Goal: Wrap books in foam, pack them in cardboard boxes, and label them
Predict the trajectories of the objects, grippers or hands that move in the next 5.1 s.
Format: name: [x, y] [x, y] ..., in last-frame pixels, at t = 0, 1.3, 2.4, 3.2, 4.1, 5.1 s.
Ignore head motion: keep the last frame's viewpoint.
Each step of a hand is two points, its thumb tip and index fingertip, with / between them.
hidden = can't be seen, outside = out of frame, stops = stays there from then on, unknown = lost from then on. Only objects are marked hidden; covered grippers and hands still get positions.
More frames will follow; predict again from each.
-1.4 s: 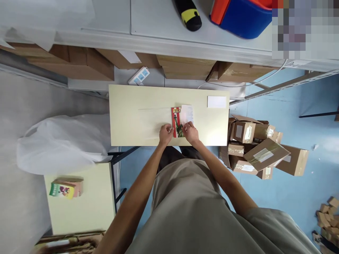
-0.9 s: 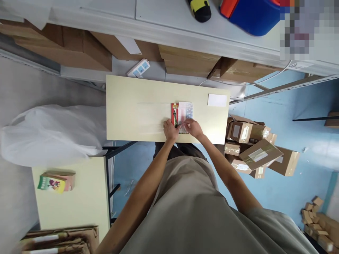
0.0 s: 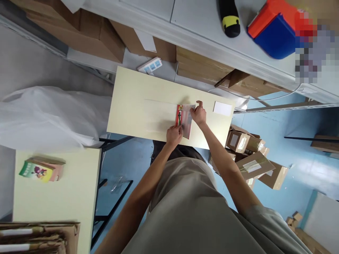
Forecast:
book with American flag cover: [183, 121] [166, 119] [165, 118] [165, 118] [177, 118] [124, 94]
translucent white foam sheet: [171, 119] [161, 119] [161, 118] [165, 118] [177, 117] [124, 93]
left hand: [181, 129]/[183, 129] [165, 129]/[165, 134] [152, 121]/[146, 116] [159, 119]/[156, 116] [175, 125]/[174, 114] [115, 97]/[118, 91]
right hand: [192, 109]/[195, 102] [162, 107]/[161, 103] [171, 123]/[176, 117] [172, 123]/[175, 118] [174, 119]/[178, 115] [129, 92]/[136, 92]

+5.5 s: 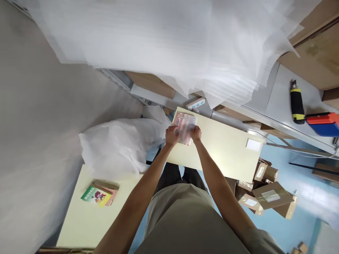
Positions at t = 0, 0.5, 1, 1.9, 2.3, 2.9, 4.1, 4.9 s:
left hand: [177, 134]/[180, 129] [168, 169]/[168, 164] [152, 237]/[154, 233] outside outside outside outside outside
right hand: [191, 130]/[191, 128] [193, 133]/[197, 129] [178, 204]/[177, 191] outside outside outside [130, 243]/[135, 228] outside/[136, 240]

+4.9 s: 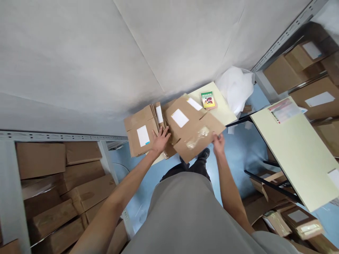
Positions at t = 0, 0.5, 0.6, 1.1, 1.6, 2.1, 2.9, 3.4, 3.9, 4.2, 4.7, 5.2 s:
cardboard box with white labels and old tape: [193, 127] [223, 128] [225, 132] [250, 152] [305, 164] outside [337, 148] outside outside outside outside outside
left hand: [166, 141]/[171, 135] [173, 140]/[177, 134] [175, 141]/[178, 135] [209, 120]/[208, 114] [293, 131]/[277, 127] outside/[325, 124] [326, 121]/[321, 123] unknown
right hand: [213, 133]/[214, 131] [260, 150]/[259, 148] [263, 156]/[261, 154] [305, 183]/[296, 180] outside outside outside outside outside outside outside outside

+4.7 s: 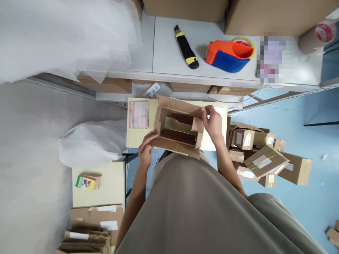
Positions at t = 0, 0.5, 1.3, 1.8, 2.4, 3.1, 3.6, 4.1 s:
orange and blue tape dispenser: [229, 55] [229, 55] [229, 55] [229, 55] [229, 55] [229, 55] [226, 56] [205, 97]
left hand: [152, 143]/[159, 136] [155, 145]/[163, 143] [164, 134]/[161, 123] [163, 128]/[161, 126] [165, 123]/[165, 121] [161, 123]/[161, 121] [199, 81]/[203, 72] [186, 116]/[187, 112]
right hand: [202, 108]/[202, 111] [203, 123]/[208, 109] [206, 126]/[206, 122] [199, 128]/[200, 123] [200, 128]/[202, 125] [201, 128]/[201, 123] [227, 64]/[233, 49] [199, 106]/[207, 103]

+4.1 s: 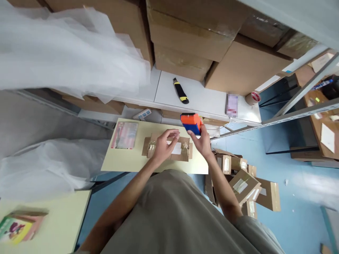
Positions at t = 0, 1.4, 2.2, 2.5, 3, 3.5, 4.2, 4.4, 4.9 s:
orange and blue tape dispenser: [192, 123] [150, 158] [167, 158] [164, 149] [164, 145] [170, 147] [174, 149] [176, 148] [211, 150]
left hand: [179, 135]/[179, 133] [128, 148]/[131, 149] [136, 143]/[139, 146] [146, 141]/[146, 145] [153, 142]/[153, 145] [145, 141]/[147, 140] [155, 143]/[154, 143] stops
right hand: [188, 129]/[194, 128] [145, 168]/[157, 159] [161, 161]/[177, 164] [157, 150]/[173, 153] [158, 147]/[171, 150] [163, 148]/[177, 151] [167, 151]/[179, 152] [169, 150]/[182, 151] [204, 152]/[215, 154]

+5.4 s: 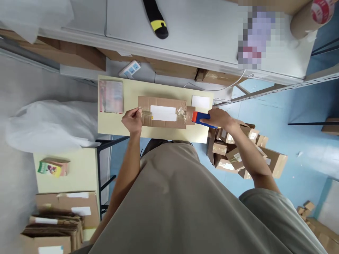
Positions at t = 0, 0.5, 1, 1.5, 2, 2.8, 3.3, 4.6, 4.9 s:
cardboard box with white labels and old tape: [165, 113] [165, 113] [165, 113] [165, 113] [165, 113] [165, 113] [165, 113] [156, 106] [156, 112]
orange and blue tape dispenser: [204, 119] [199, 118] [202, 109] [200, 3] [200, 22] stops
left hand: [139, 109]/[139, 108] [139, 109]/[139, 108] [141, 99]/[140, 92] [193, 41]/[204, 16] [141, 94]/[141, 85] [141, 114]/[143, 118] [138, 110]/[140, 108] [120, 117]/[124, 114] [128, 126]/[129, 126]
right hand: [200, 120]/[208, 120] [194, 120]/[199, 119] [200, 113]/[206, 115] [190, 36]/[203, 15] [196, 70]/[198, 54] [182, 115]/[187, 111] [181, 113]/[185, 115] [168, 128]/[174, 126] [168, 131]/[170, 132]

